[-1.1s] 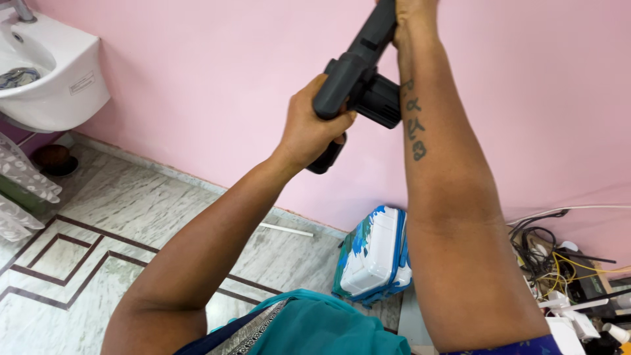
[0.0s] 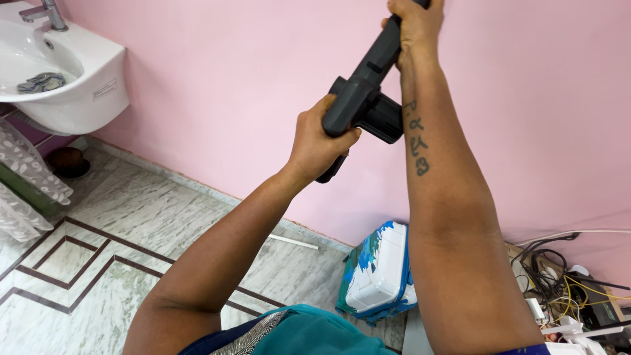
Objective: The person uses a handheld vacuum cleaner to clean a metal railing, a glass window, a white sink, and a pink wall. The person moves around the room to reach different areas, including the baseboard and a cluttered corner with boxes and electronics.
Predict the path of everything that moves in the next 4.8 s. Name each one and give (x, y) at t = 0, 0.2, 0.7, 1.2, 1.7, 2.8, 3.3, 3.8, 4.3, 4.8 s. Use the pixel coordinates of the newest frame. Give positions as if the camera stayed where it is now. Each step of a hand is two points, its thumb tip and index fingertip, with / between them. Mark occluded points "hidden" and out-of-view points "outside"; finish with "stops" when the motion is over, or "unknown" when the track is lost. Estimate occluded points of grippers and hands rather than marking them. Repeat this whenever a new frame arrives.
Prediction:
black handheld vacuum cleaner: (372, 71) (357, 71) (352, 71) (345, 73) (346, 68) (325, 68) (336, 59) (350, 69) (357, 81) (347, 73)
left hand: (356, 132)/(352, 113) (350, 131)/(343, 113) (341, 138)/(332, 125) (332, 142)/(325, 129) (329, 134)/(320, 119) (310, 137)/(299, 131) (316, 133)/(306, 124) (333, 145)/(323, 137) (348, 152)/(339, 142) (342, 144)/(330, 137)
right hand: (390, 5)/outside outside (369, 3)/outside (359, 11)/outside (361, 4)/outside (339, 7)/outside outside (354, 14)/outside (361, 22)/outside (351, 14)/outside

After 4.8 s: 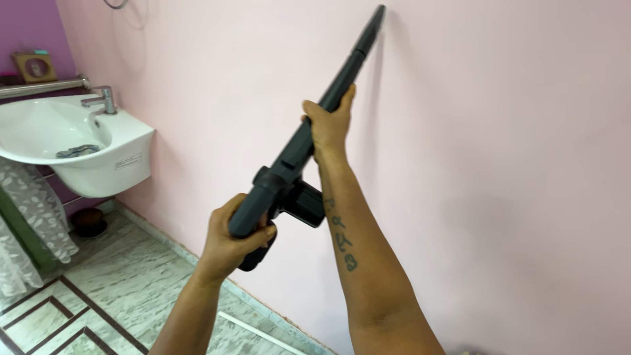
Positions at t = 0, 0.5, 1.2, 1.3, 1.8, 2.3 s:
black handheld vacuum cleaner: (296, 156) (278, 148) (256, 139) (270, 142) (267, 135) (241, 134)
left hand: (276, 229)/(263, 220) (248, 216)/(241, 203) (226, 205)/(217, 197) (237, 207)/(230, 195) (233, 198)/(227, 186) (203, 195)/(200, 182)
right hand: (308, 105)/(358, 86) (294, 98)/(346, 83) (273, 95)/(325, 75) (283, 96)/(335, 78) (283, 87)/(335, 70) (258, 87)/(312, 69)

